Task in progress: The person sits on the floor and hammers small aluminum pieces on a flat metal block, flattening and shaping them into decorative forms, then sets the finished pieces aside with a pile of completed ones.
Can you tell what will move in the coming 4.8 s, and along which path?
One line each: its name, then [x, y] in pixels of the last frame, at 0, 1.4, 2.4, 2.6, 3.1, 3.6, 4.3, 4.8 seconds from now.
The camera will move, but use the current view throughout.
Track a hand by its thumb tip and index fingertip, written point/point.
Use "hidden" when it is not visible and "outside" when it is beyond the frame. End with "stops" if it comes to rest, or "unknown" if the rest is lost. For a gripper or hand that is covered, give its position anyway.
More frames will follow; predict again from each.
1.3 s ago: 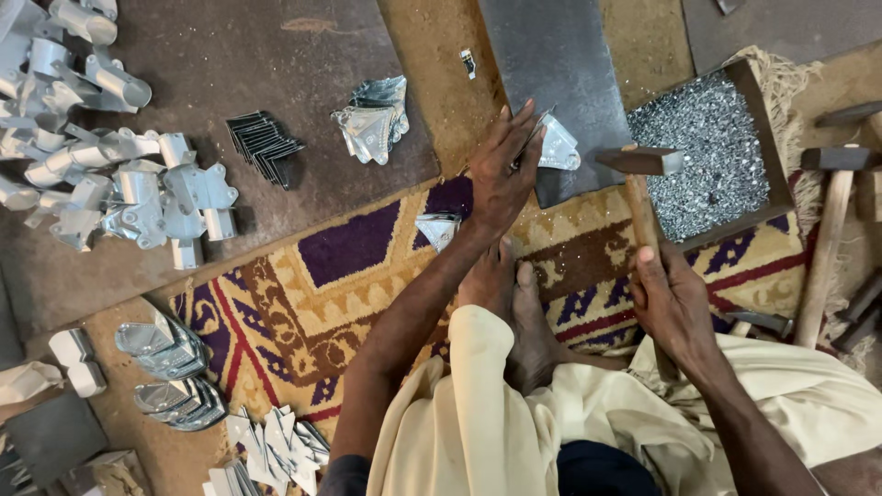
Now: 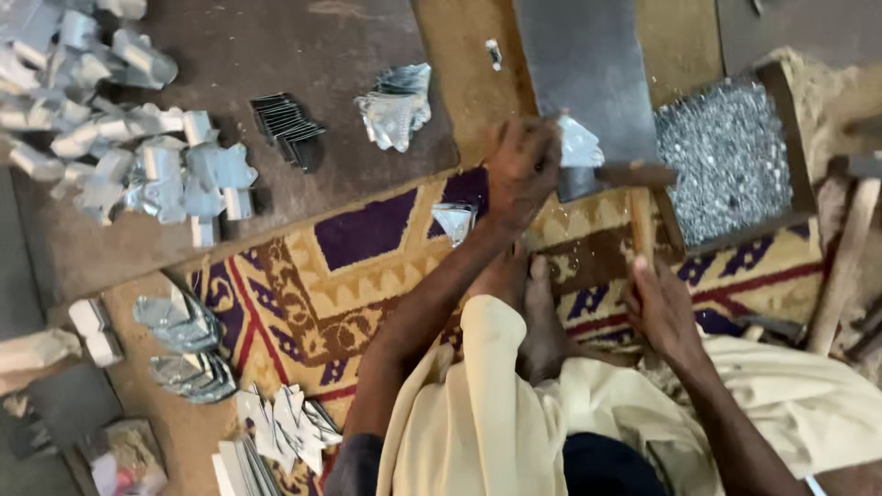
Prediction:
wooden-handled hammer: [642, 225] [655, 210] [645, 205] [667, 220] [658, 250] [629, 225] [609, 207] [608, 225]
embossed triangular metal piece: [576, 143] [508, 153] [561, 147] [565, 142] [567, 149] [558, 136] [505, 147] [381, 140]
left hand: [555, 153]/[551, 129] [496, 154]/[493, 144] [543, 141]/[540, 129] [551, 136]/[545, 123] [552, 144]/[556, 124] [545, 133]/[545, 114] [491, 146]/[479, 141] [391, 144]/[341, 143]
right hand: [636, 254]/[628, 284] [727, 194]/[746, 186] [624, 229]/[654, 217] [656, 247]/[655, 264] [656, 269]/[643, 270] [613, 264]/[618, 271] [615, 238]/[608, 269] [652, 242]/[653, 246]

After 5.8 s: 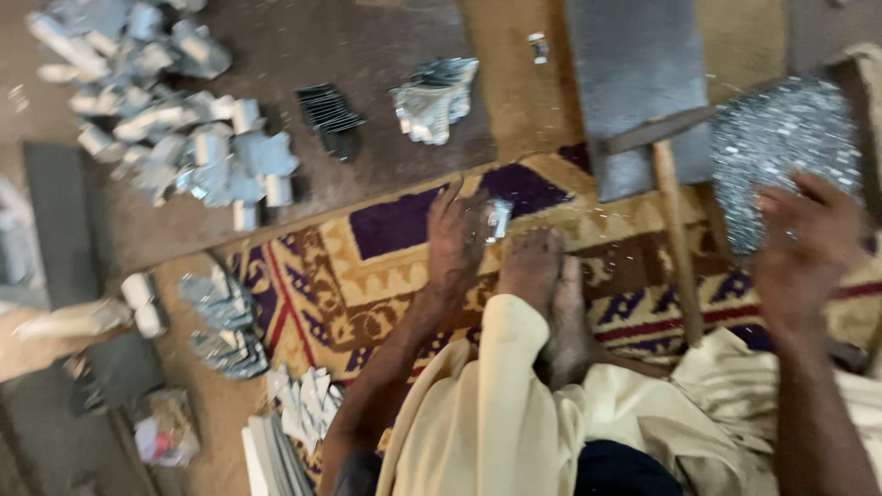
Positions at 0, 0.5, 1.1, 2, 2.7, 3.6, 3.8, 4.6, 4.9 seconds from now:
wooden-handled hammer: [673, 209] [673, 209] [673, 209] [677, 201] [714, 211] [735, 209] [729, 201] [715, 191] [715, 191]
embossed triangular metal piece: hidden [479, 211] [484, 210] [514, 168] [630, 117] [631, 123] [634, 122] [556, 100] [563, 144]
left hand: [490, 218]/[482, 197] [491, 216]/[445, 176] [489, 224]/[479, 194] [523, 164]/[513, 142] [616, 106]/[614, 79] [612, 120]/[629, 87] [612, 120]/[634, 85] [548, 102]/[528, 81] [549, 132]/[550, 118]
right hand: [764, 210]/[766, 202] [624, 204]/[663, 156] [673, 216]/[711, 199] [664, 231]/[688, 214] [702, 243]/[693, 262] [713, 234]/[733, 229] [705, 246]/[700, 256] [761, 163]/[719, 193] [796, 131]/[806, 133]

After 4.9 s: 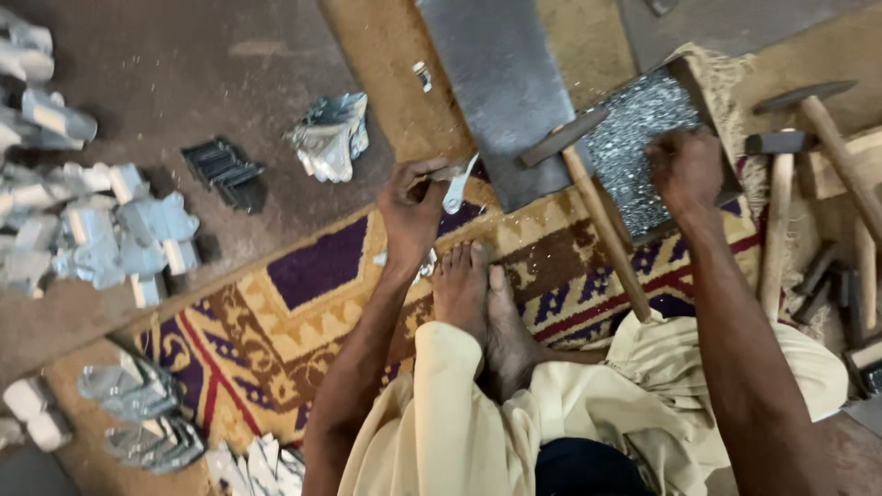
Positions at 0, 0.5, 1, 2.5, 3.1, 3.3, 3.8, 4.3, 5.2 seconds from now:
wooden-handled hammer: [595, 209] [595, 209] [595, 209] [603, 227] [606, 228] [593, 214] [597, 216] [574, 196] [582, 198]
embossed triangular metal piece: [458, 185] [458, 172] [465, 152] [514, 148] [515, 150] [511, 146] [507, 143] [338, 131] [320, 150]
left hand: [442, 176]/[440, 163] [445, 165]/[442, 156] [450, 154]/[445, 144] [496, 147]/[499, 128] [494, 160]/[500, 132] [492, 147]/[496, 122] [487, 148]/[486, 123] [327, 140]/[314, 146] [375, 250]/[372, 248]
right hand: [651, 143]/[659, 143] [647, 165]/[652, 168] [535, 210]/[572, 174] [610, 262]/[596, 277] [593, 253]/[609, 251] [588, 257]/[588, 265] [592, 243]/[585, 249] [572, 220]/[566, 243] [629, 181]/[632, 191]

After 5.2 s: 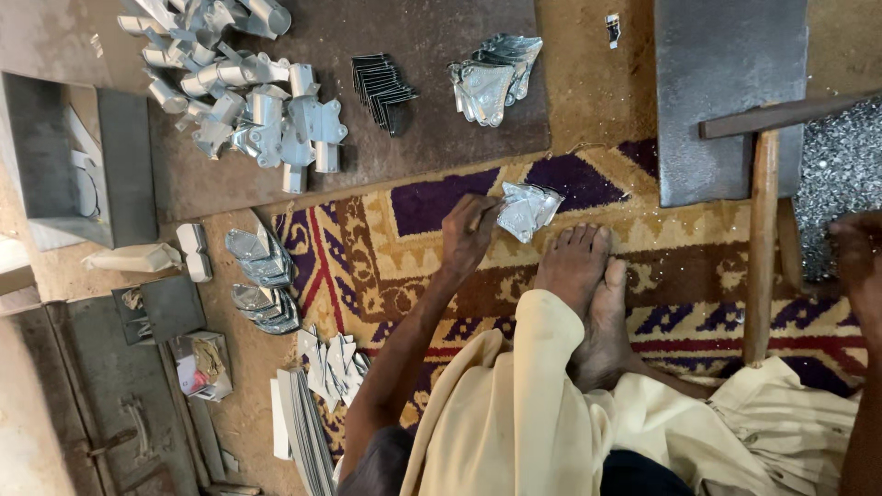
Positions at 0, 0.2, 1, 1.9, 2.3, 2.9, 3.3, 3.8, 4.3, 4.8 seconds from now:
wooden-handled hammer: [762, 214] [762, 214] [762, 214] [812, 222] [793, 241] [806, 265] [806, 258] [777, 235] [788, 234] [796, 221]
embossed triangular metal piece: [520, 214] [523, 211] [600, 158] [702, 126] [703, 137] [701, 139] [701, 139] [701, 135] [703, 135] [617, 135]
left hand: [502, 205]/[500, 203] [503, 211]/[502, 206] [588, 157]/[587, 160] [686, 116]/[680, 105] [685, 117]/[686, 106] [679, 127]/[685, 112] [674, 129]/[680, 112] [677, 132]/[701, 97] [676, 133]/[705, 94] [612, 135]/[600, 117]
right hand: [835, 212]/[834, 225] [836, 239]/[839, 236] [880, 238]/outside [786, 256]/[785, 278] [784, 290]/[761, 311] [799, 298]/[778, 297] [795, 292]/[777, 285] [728, 290]/[748, 304] [768, 286]/[771, 281] outside

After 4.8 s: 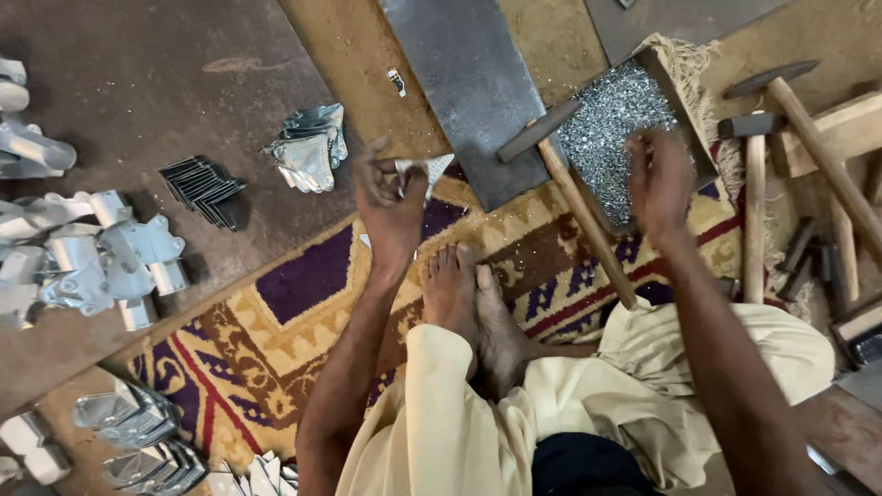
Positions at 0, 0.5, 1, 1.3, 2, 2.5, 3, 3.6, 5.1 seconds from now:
wooden-handled hammer: [575, 200] [575, 200] [575, 200] [568, 189] [586, 213] [579, 213] [603, 213] [554, 191] [560, 202]
embossed triangular metal piece: [425, 171] [441, 173] [446, 162] [455, 148] [491, 147] [489, 149] [481, 138] [329, 163] [301, 162]
left hand: [419, 172]/[403, 161] [427, 180]/[428, 161] [433, 160]/[428, 147] [440, 147]/[434, 139] [474, 147]/[473, 128] [474, 154]/[472, 131] [466, 141]/[461, 121] [320, 166]/[306, 169] [398, 269]/[362, 239]
right hand: [637, 143]/[637, 139] [652, 161]/[666, 151] [509, 182]/[523, 131] [560, 208]/[602, 173] [595, 254]/[587, 269] [576, 240]/[602, 232] [580, 248]/[586, 268] [549, 210]/[553, 239] [640, 196]/[640, 202]

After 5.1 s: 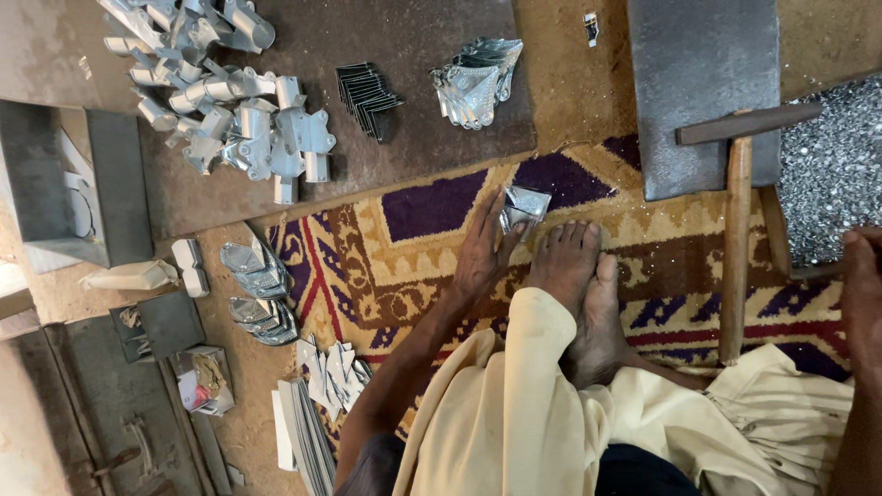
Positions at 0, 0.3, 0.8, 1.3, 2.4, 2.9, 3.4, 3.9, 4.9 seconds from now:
wooden-handled hammer: [737, 218] [737, 218] [737, 218] [737, 218] [765, 235] [730, 227] [756, 241] [764, 241] [773, 217]
embossed triangular metal piece: [517, 218] [515, 224] [522, 249] [522, 218] [683, 137] [680, 140] [682, 143] [685, 142] [679, 127]
left hand: [523, 230]/[500, 188] [527, 241]/[505, 203] [524, 239]/[516, 224] [498, 188]/[492, 188] [663, 125]/[666, 99] [659, 134]/[673, 110] [660, 138]/[677, 110] [656, 141]/[681, 107] [647, 127]/[669, 86]
right hand: [852, 240]/[847, 247] [845, 243]/[846, 239] [853, 253]/[851, 248] [769, 209]/[784, 205] [761, 272]/[740, 294] [741, 279]/[746, 277] [754, 285]/[749, 279] [766, 276]/[765, 264] [762, 272]/[745, 267]

